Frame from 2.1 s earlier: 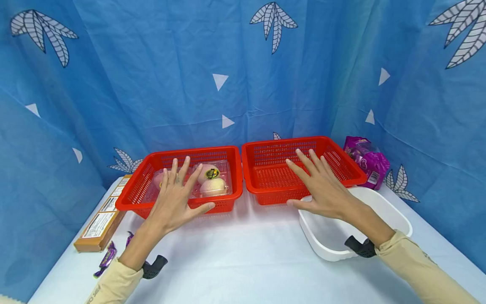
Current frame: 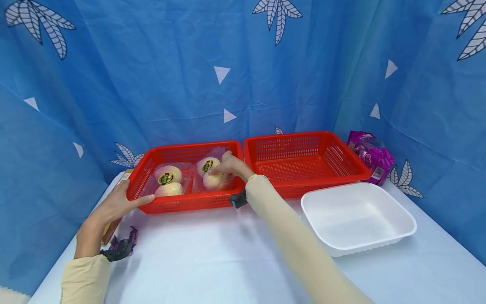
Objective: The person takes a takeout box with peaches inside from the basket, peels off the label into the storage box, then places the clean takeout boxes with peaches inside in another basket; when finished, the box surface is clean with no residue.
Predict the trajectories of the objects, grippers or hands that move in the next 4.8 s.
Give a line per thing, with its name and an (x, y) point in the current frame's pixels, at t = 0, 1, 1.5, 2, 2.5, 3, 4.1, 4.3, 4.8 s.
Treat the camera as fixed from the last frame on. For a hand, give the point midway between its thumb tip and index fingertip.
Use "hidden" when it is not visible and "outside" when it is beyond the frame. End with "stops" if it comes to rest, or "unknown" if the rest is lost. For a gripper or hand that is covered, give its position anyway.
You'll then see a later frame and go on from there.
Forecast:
clear plastic box of two peaches: (213, 171) (241, 190) (255, 236) (248, 230) (247, 230) (248, 229) (249, 229) hidden hidden
round black and gold label: (207, 166) (248, 184) (255, 229) (249, 219) (247, 216) (247, 216) (292, 205) (314, 210) (326, 219)
left hand: (142, 187) (141, 187) (143, 188) (143, 189) (195, 195) (239, 223) (237, 221) unknown
right hand: (217, 164) (258, 171) (259, 209) (258, 206) (256, 207) (252, 213) (293, 202) (314, 207) (325, 218)

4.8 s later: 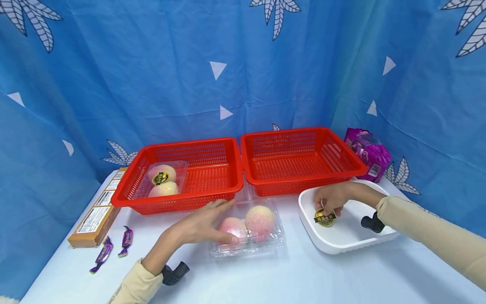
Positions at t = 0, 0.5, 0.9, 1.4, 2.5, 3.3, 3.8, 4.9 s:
clear plastic box of two peaches: hidden hidden (247, 228) (246, 228) (250, 241) (304, 159) (316, 147) (309, 158)
right hand: (324, 216) (326, 221) (318, 221) (286, 205) (268, 225) (331, 157) (332, 142) unknown

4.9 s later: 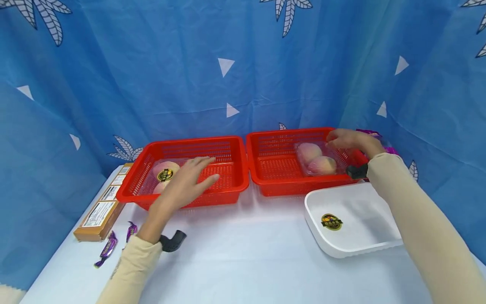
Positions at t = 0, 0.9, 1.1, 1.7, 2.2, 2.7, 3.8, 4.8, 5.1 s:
clear plastic box of two peaches: (166, 178) (166, 178) (169, 178) (181, 172) (200, 159) (252, 231) stops
round black and gold label: (165, 175) (165, 175) (165, 174) (175, 166) (203, 152) (256, 227) (254, 218) stops
left hand: (216, 170) (137, 184) (137, 183) (136, 184) (135, 185) (136, 184) (200, 194) (241, 222) (242, 222)

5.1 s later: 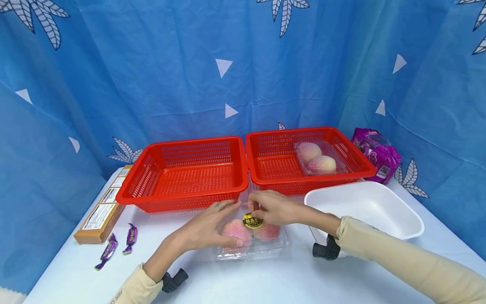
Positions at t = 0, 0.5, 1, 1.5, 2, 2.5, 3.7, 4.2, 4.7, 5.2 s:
clear plastic box of two peaches: (251, 231) (252, 230) (252, 229) (252, 229) (252, 229) (252, 229) (265, 248) (297, 182) (283, 151) (276, 160)
round black and gold label: (253, 220) (306, 202) (364, 213) (363, 215) (362, 214) (362, 214) (362, 214) (362, 214) (362, 214) hidden
left hand: (241, 223) (241, 223) (241, 223) (241, 223) (241, 223) (241, 223) (242, 228) (240, 179) (257, 171) unknown
right hand: (253, 217) (307, 199) (359, 212) (361, 213) (342, 213) (269, 205) (286, 234) (318, 177) (297, 146) (289, 160)

